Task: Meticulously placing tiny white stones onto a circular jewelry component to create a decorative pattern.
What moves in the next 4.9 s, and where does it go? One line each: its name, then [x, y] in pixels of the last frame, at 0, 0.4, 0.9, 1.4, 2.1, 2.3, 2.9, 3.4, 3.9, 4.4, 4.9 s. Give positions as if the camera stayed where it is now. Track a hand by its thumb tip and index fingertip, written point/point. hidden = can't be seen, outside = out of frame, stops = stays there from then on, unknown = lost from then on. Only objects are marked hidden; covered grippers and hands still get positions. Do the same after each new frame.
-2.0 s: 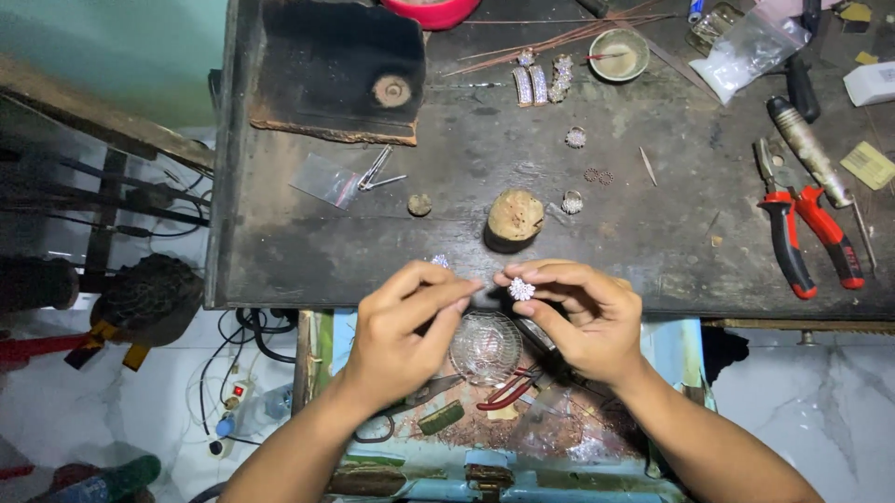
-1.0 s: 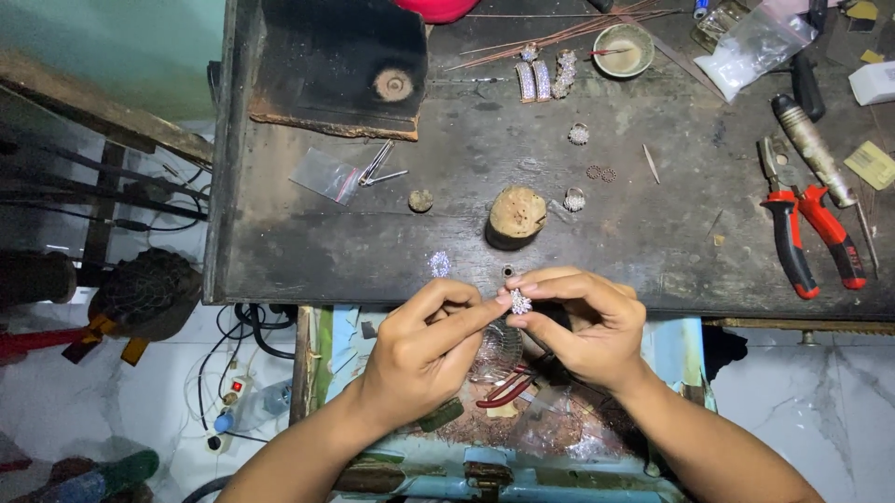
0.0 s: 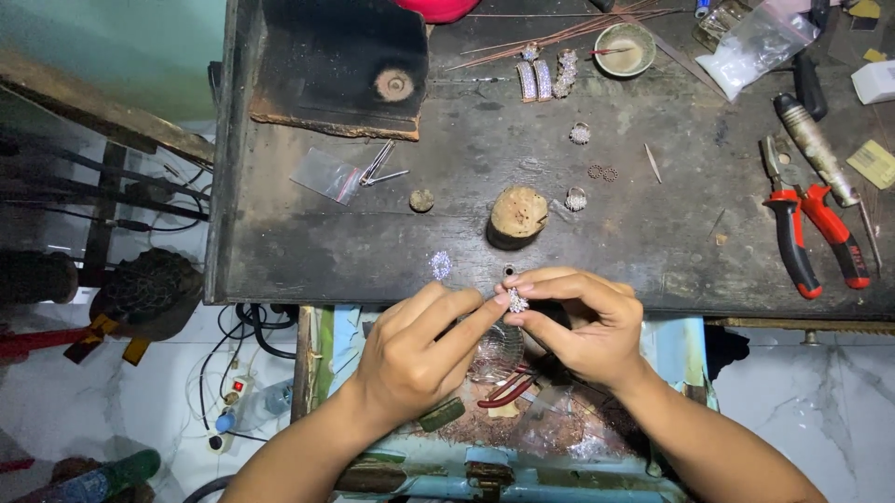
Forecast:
round stone-studded jewelry piece: [516, 300] [513, 301] [515, 302] [515, 304] [514, 308] [513, 312] [514, 316] [514, 320] [515, 317] [550, 321] [560, 315]
left hand: [471, 314]/[501, 297] [478, 316]/[498, 296] [476, 315]/[499, 296] [477, 315]/[502, 296] [471, 317]/[497, 307] [481, 323]/[498, 309] [488, 326]/[498, 313] [483, 326]/[497, 319] [487, 328]/[497, 318] [502, 334]/[526, 319] [512, 336]/[537, 317]
right hand: [504, 317]/[523, 296] [504, 317]/[522, 298] [502, 317]/[521, 301] [501, 319]/[522, 301] [502, 325]/[521, 299] [501, 327]/[521, 304] [514, 316]/[526, 327] [516, 320]/[529, 334] [515, 327]/[527, 327] [539, 340]/[566, 325] [546, 334]/[583, 317]

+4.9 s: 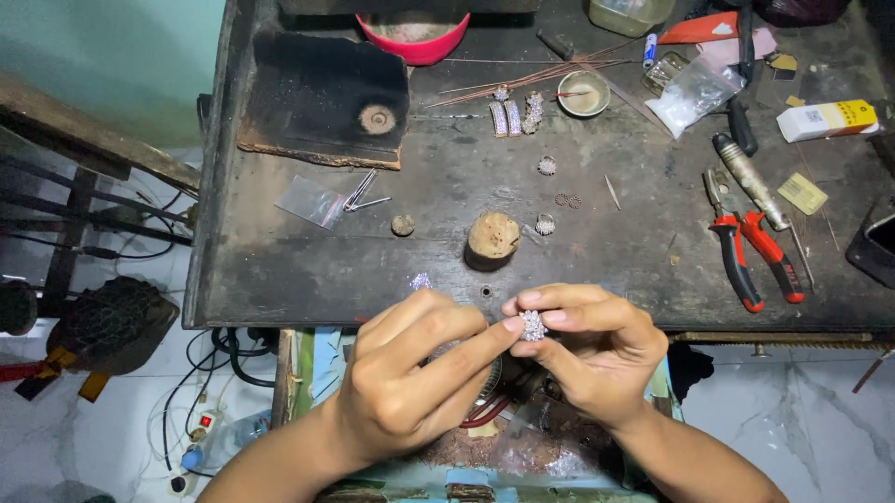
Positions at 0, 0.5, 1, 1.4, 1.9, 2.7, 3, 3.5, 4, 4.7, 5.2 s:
round stone-studded jewelry piece: [533, 326] [535, 321] [531, 322] [533, 324] [533, 324] [522, 316] [529, 321] [520, 320] [516, 322] [513, 329] [510, 328]
left hand: [490, 341]/[511, 323] [498, 343]/[509, 317] [497, 346]/[508, 321] [496, 348]/[508, 325] [498, 342]/[511, 326] [486, 333]/[503, 321] [477, 334]/[497, 318] [472, 317]/[497, 314] [479, 320]/[496, 314] [479, 322]/[496, 324] [478, 321]/[494, 323]
right hand: [520, 343]/[553, 326] [530, 339]/[558, 309] [525, 337]/[547, 326] [529, 338]/[549, 330] [533, 335]/[544, 331] [521, 327]/[536, 324] [523, 336]/[543, 316] [517, 334]/[530, 306] [515, 334]/[526, 325] [517, 336]/[524, 337] [515, 335]/[522, 335]

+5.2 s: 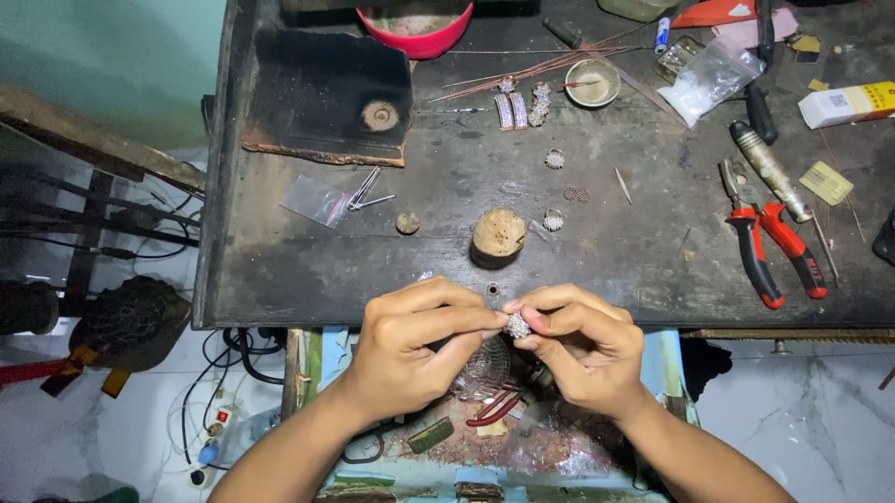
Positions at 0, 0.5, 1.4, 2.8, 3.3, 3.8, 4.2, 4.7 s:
round stone-studded jewelry piece: [517, 326] [516, 330] [548, 313] [543, 285] [542, 287] [537, 289] [532, 287] [529, 285]
left hand: [484, 319]/[500, 322] [486, 322]/[501, 324] [459, 287]/[476, 275] [377, 276]/[396, 258] [385, 293]/[402, 282] stops
right hand: [522, 333]/[529, 333] [520, 333]/[526, 336] [553, 330]/[561, 313] [546, 298]/[562, 279] [544, 299]/[557, 270] [541, 300]/[550, 274] [530, 299]/[536, 276] [525, 300]/[530, 277]

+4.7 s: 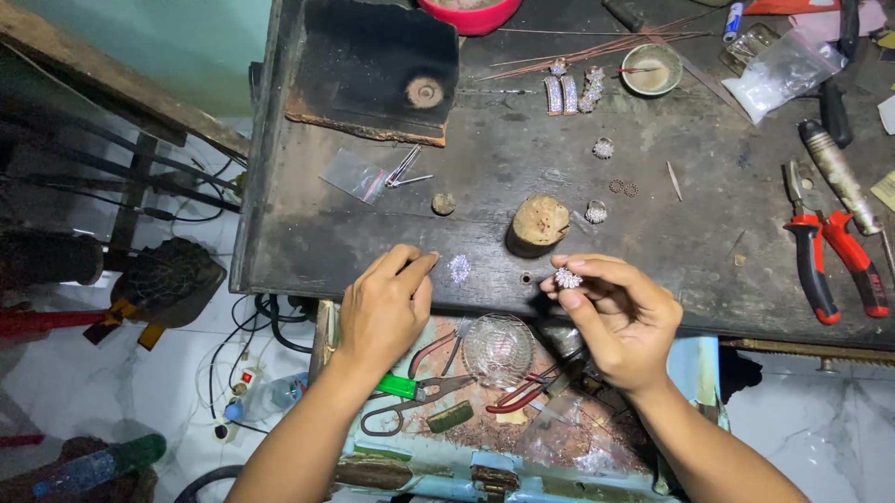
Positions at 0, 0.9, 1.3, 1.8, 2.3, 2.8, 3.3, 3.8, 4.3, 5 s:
round stone-studded jewelry piece: [568, 278] [566, 285] [572, 291] [569, 297] [566, 294] [563, 294] [561, 296] [560, 297] [561, 297] [555, 304]
left hand: [420, 274]/[436, 264] [465, 284]/[485, 267] [524, 304]/[563, 287] [522, 310]/[563, 291] [521, 308]/[560, 289] [514, 306]/[554, 290] [514, 305]/[552, 291] [513, 304]/[551, 291] [515, 309]/[552, 293] [514, 312]/[541, 297]
right hand: [562, 293]/[570, 269] [559, 298]/[573, 273] [561, 304]/[583, 279] [557, 307]/[577, 287] [555, 308]/[573, 285] [551, 307]/[569, 284] [550, 308]/[567, 286] [550, 307]/[566, 285] [552, 308]/[567, 297] [547, 314]/[563, 304]

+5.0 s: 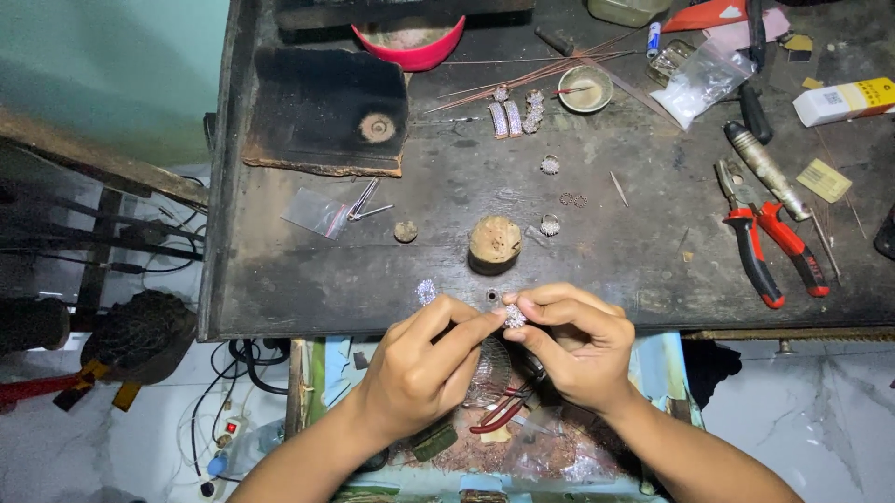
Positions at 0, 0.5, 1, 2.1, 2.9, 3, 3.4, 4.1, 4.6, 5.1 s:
round stone-studded jewelry piece: [513, 317] [511, 324] [511, 326] [509, 341] [500, 341] [500, 347] [528, 289] [525, 289] [522, 290] [518, 292]
left hand: [472, 329]/[495, 312] [471, 326]/[494, 317] [479, 331]/[494, 322] [475, 336]/[494, 337] [476, 342]/[487, 338] [475, 344]/[484, 339] [381, 253]/[396, 240] [396, 291]/[415, 279] [403, 289]/[418, 281] [405, 290]/[420, 282]
right hand: [507, 327]/[520, 316] [505, 338]/[520, 317] [509, 333]/[522, 328] [519, 335]/[524, 355] [502, 341]/[508, 358] [496, 345]/[503, 349] [529, 300]/[537, 285] [527, 301]/[536, 283] [521, 301]/[532, 283] [517, 304]/[526, 285]

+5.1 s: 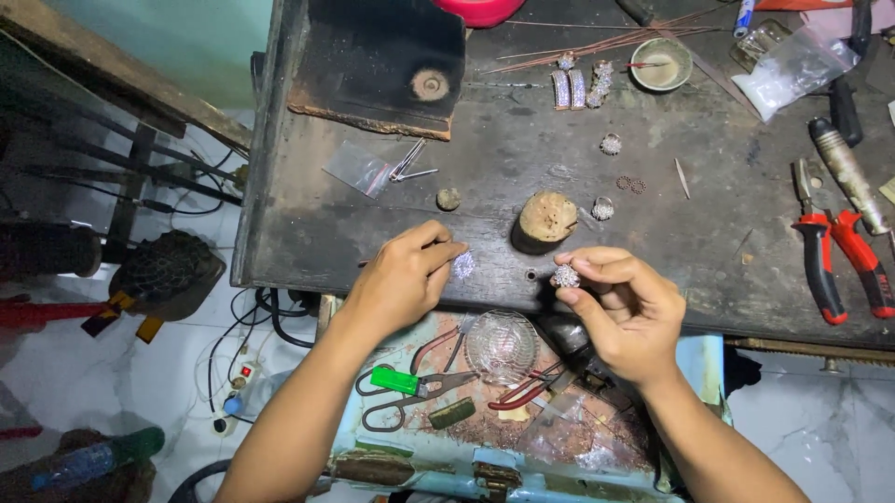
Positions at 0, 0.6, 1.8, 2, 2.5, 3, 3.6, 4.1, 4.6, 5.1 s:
round stone-studded jewelry piece: [566, 277] [561, 278] [557, 293] [557, 299] [558, 299] [554, 298] [580, 269] stops
left hand: [444, 260]/[459, 254] [443, 260]/[459, 258] [509, 310]/[541, 294] [512, 313]/[545, 297] [512, 314]/[546, 296] [509, 312]/[542, 296] [451, 303]/[476, 298] [475, 353]/[477, 352] [494, 382]/[486, 366] [474, 385]/[470, 371]
right hand: [563, 289]/[575, 270] [558, 291]/[570, 272] [555, 311]/[576, 288] [551, 315]/[571, 288] [549, 316]/[572, 296] [545, 316]/[567, 294] [574, 281]/[595, 261] stops

